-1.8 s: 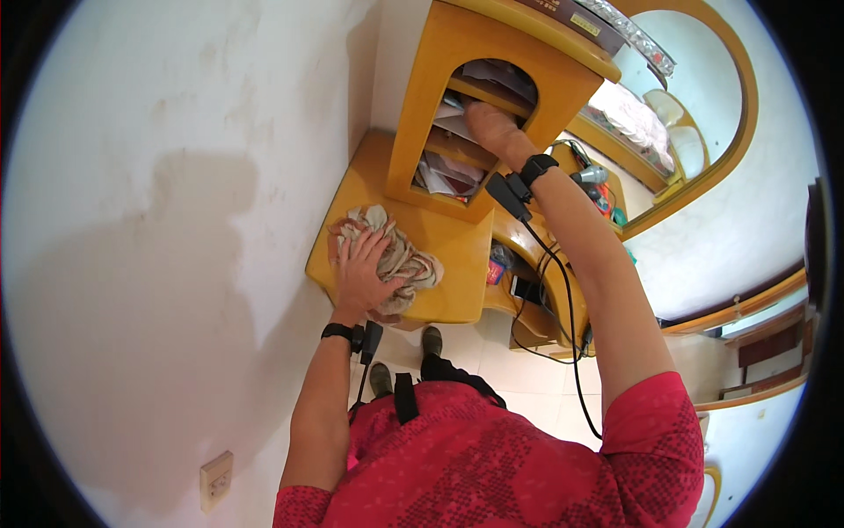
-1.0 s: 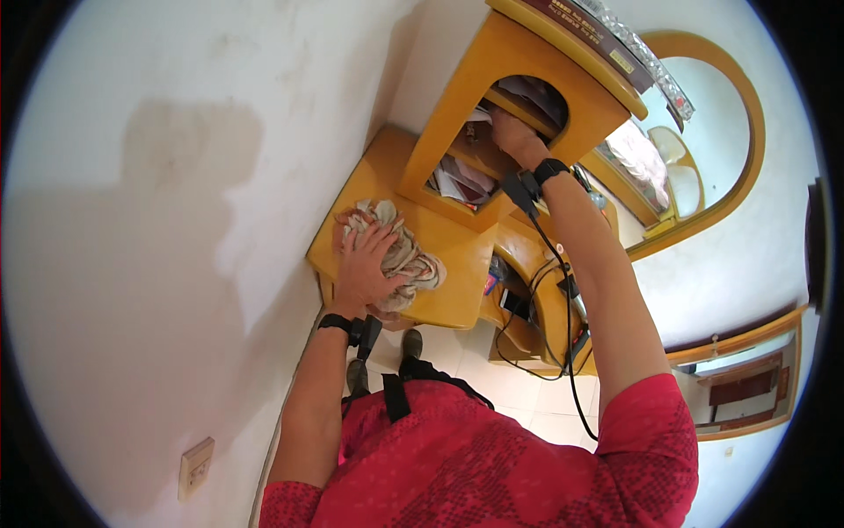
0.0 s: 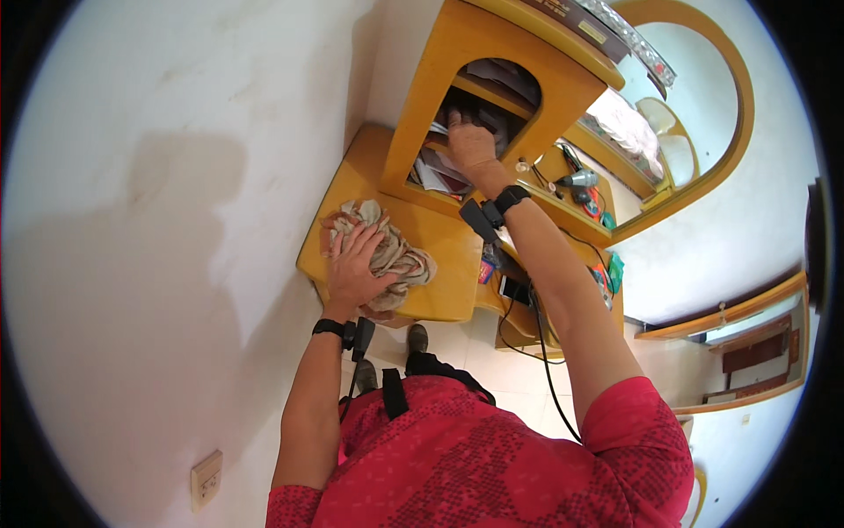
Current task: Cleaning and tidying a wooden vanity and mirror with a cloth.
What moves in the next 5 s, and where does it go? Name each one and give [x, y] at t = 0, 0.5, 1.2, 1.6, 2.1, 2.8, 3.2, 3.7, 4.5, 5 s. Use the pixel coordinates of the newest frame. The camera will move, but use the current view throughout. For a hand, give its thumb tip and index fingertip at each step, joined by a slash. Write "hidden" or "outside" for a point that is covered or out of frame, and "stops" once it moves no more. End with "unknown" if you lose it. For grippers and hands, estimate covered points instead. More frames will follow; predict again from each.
stack of papers with dark brown booklet: [468, 121] [456, 105] [459, 111] [461, 130] [457, 122] [471, 110] [468, 111] [469, 114] [455, 127] [455, 127]
left hand: [391, 275]/[382, 235] [393, 275]/[382, 235] [394, 273]/[382, 234] [390, 275]/[379, 235] [389, 275]/[379, 237] [389, 274]/[380, 234] [391, 273]/[380, 235] [394, 273]/[382, 235] [385, 274]/[375, 237] [392, 265]/[393, 222]
right hand: [449, 141]/[454, 116] [468, 118]/[463, 106] [464, 125]/[468, 107] [438, 183]/[426, 153] [439, 156]/[432, 152] [455, 132]/[460, 98] [448, 141]/[455, 142] [460, 146]/[461, 141] [442, 218]/[440, 190] [445, 272]/[440, 254]

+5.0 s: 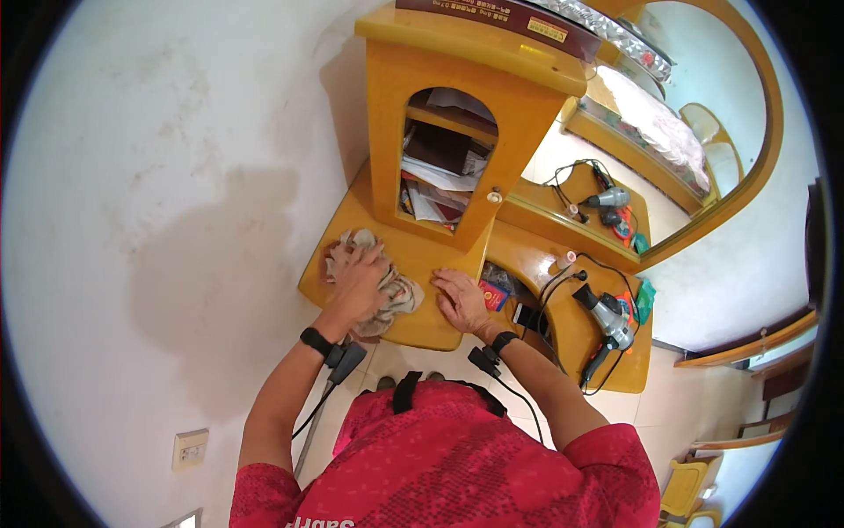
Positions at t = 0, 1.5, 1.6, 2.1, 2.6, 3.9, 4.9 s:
left hand: [384, 292]/[385, 251] [435, 171]/[432, 169] [436, 169]/[432, 171] [440, 202]/[439, 185] [460, 159]/[465, 131] [493, 134]/[499, 105] [461, 153]/[470, 126]

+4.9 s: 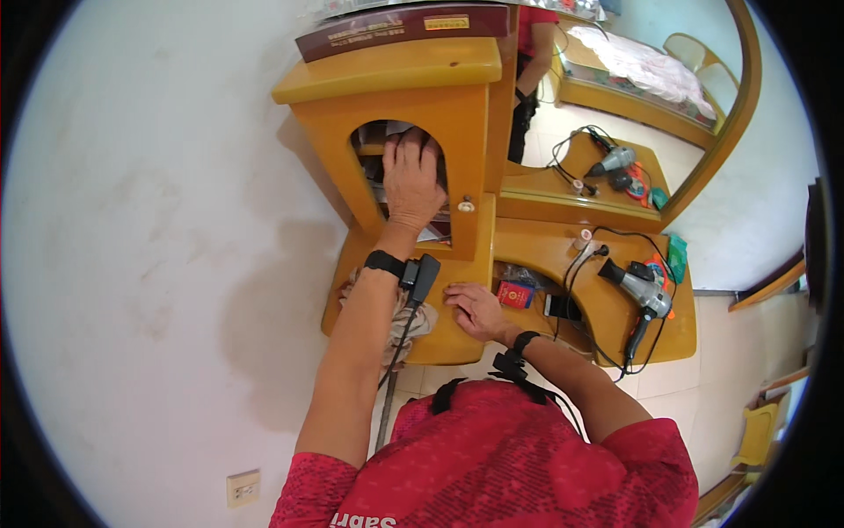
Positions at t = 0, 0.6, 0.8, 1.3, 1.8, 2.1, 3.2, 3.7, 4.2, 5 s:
left hand: [433, 168]/[431, 140] [437, 164]/[425, 137] [432, 166]/[422, 137] [441, 164]/[427, 137] [435, 162]/[425, 135] [431, 166]/[427, 136] [412, 168]/[373, 133] [396, 208]/[379, 174] [429, 230]/[417, 210] [420, 216]/[415, 213]

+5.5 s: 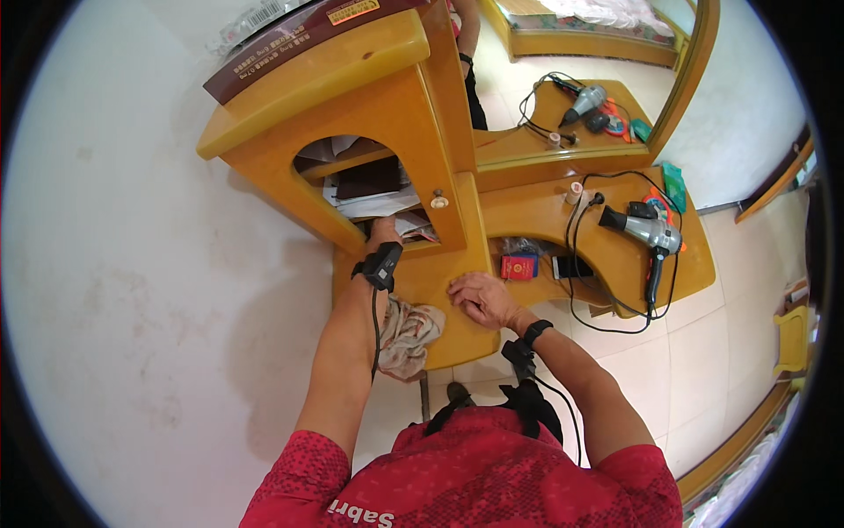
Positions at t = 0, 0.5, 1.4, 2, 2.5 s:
left hand: [403, 225]/[393, 210] [405, 227]/[400, 207] [412, 221]/[410, 221] stops
right hand: [470, 304]/[464, 303] [474, 303]/[470, 302] [479, 301]/[471, 300] [479, 301]/[470, 299] [480, 266]/[478, 252]

